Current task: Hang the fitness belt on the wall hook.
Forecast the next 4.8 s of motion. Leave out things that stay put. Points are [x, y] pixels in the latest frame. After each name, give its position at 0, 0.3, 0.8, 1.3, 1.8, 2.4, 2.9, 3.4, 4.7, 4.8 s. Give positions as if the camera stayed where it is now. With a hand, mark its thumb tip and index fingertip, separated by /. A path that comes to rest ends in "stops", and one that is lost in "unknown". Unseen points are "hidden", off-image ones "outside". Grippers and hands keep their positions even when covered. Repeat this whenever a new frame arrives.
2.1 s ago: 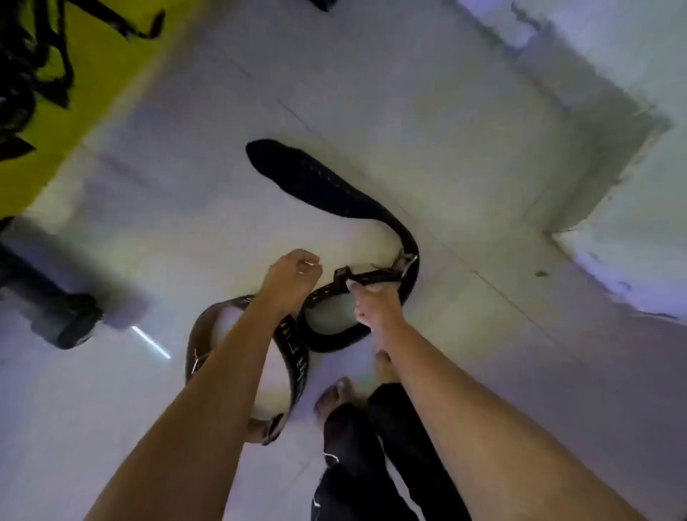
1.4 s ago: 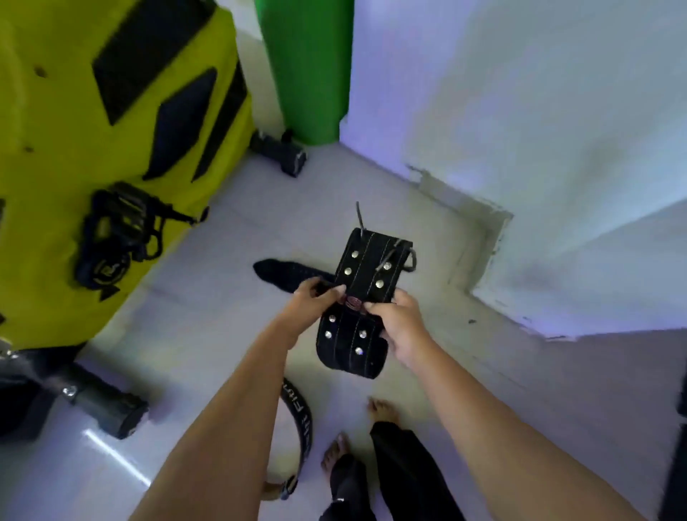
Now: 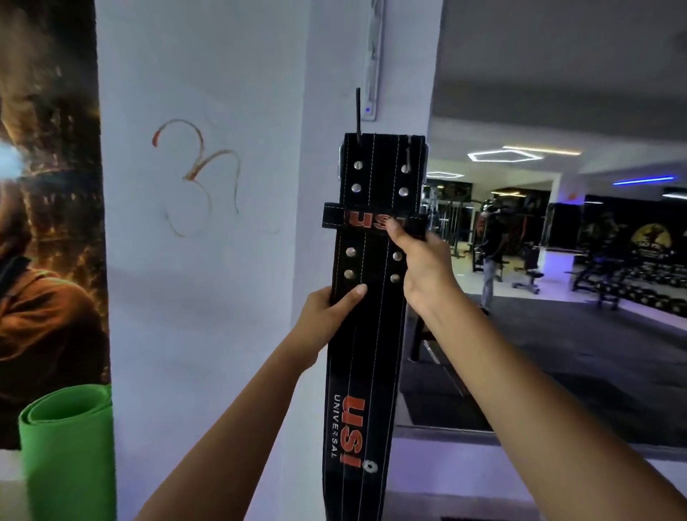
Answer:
black USI fitness belt: [365, 360] [382, 346] [373, 361] [366, 352] [365, 356] [366, 368] [372, 364] [372, 368] [366, 378] [368, 378]
left hand: [363, 282]/[365, 296] [385, 286]/[387, 284] [372, 360]/[375, 355] [366, 376]/[370, 361] [361, 403]/[367, 387] [363, 215]/[378, 223] [376, 209]/[380, 216] [370, 206]/[376, 213] [335, 144]/[357, 177] [337, 149]/[351, 169]
right hand: [383, 221]/[387, 223] [405, 196]/[411, 198] [396, 213]/[405, 206] [395, 211]/[404, 206] [390, 213]/[399, 207] [391, 224]/[397, 217] [382, 337]/[383, 320] [379, 374]/[383, 357] [386, 230]/[395, 216] [385, 235]/[394, 221]

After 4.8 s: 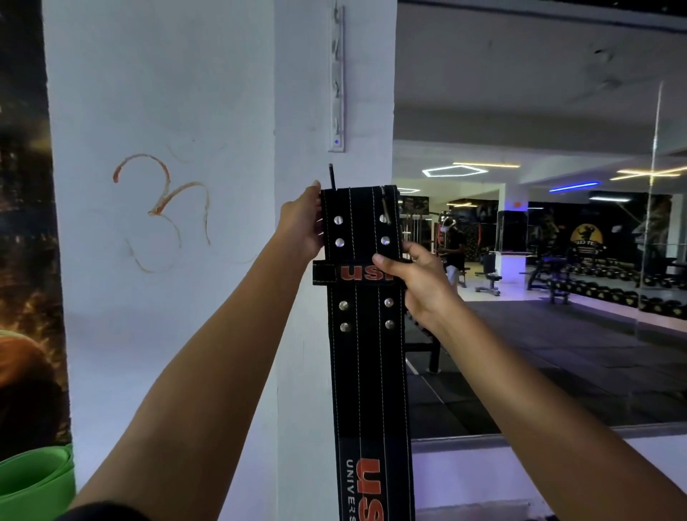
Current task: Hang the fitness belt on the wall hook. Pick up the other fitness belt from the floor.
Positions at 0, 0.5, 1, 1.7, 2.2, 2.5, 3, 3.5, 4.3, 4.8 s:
black USI fitness belt: [369, 397] [351, 383] [272, 344] [321, 240] [336, 238] [334, 246] [308, 289] outside stops
left hand: [320, 182]/[335, 200] [308, 183]/[325, 188] [315, 184]/[309, 179] [326, 138]/[320, 130] [330, 148]/[320, 129] [330, 152]/[321, 143] [323, 214]/[324, 205] [260, 355]/[267, 348] outside unknown
right hand: [373, 259]/[378, 245] [381, 189]/[364, 203] [357, 173]/[346, 186] [359, 125]/[352, 136] [359, 140]/[357, 136] [356, 154]/[358, 155] [345, 209]/[347, 213] [307, 343]/[309, 349] outside unknown

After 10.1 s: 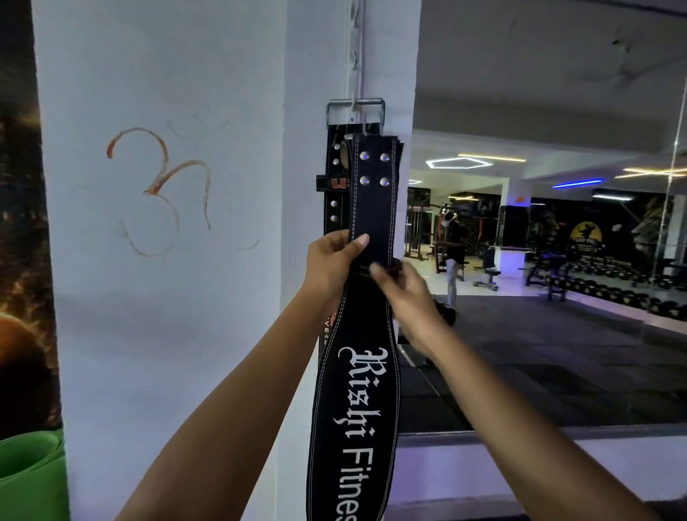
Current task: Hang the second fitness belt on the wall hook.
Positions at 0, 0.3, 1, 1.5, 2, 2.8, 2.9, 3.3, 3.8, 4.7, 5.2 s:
black Rishi Fitness belt: [357, 403] [356, 404] [362, 392] [364, 381] [356, 388] [350, 425] [352, 424] [373, 413] [332, 355] [351, 224] [351, 222]
left hand: [366, 240]/[371, 240] [355, 236]/[360, 238] [363, 220]/[367, 219] [354, 207]/[359, 206] [357, 215]/[364, 210] [333, 175]/[325, 175] [336, 154]/[341, 166] [333, 155]/[339, 163] [323, 131]/[331, 138] [337, 55]/[329, 68] [332, 71]/[329, 81]
right hand: [368, 268]/[372, 263] [362, 344]/[359, 336] [378, 355]/[374, 334] [380, 410]/[374, 382] [387, 270]/[383, 265] [358, 197]/[359, 193] [355, 201]/[357, 195] [366, 191]/[381, 192] [367, 123]/[354, 125] [369, 51]/[367, 46] [365, 67]/[368, 72]

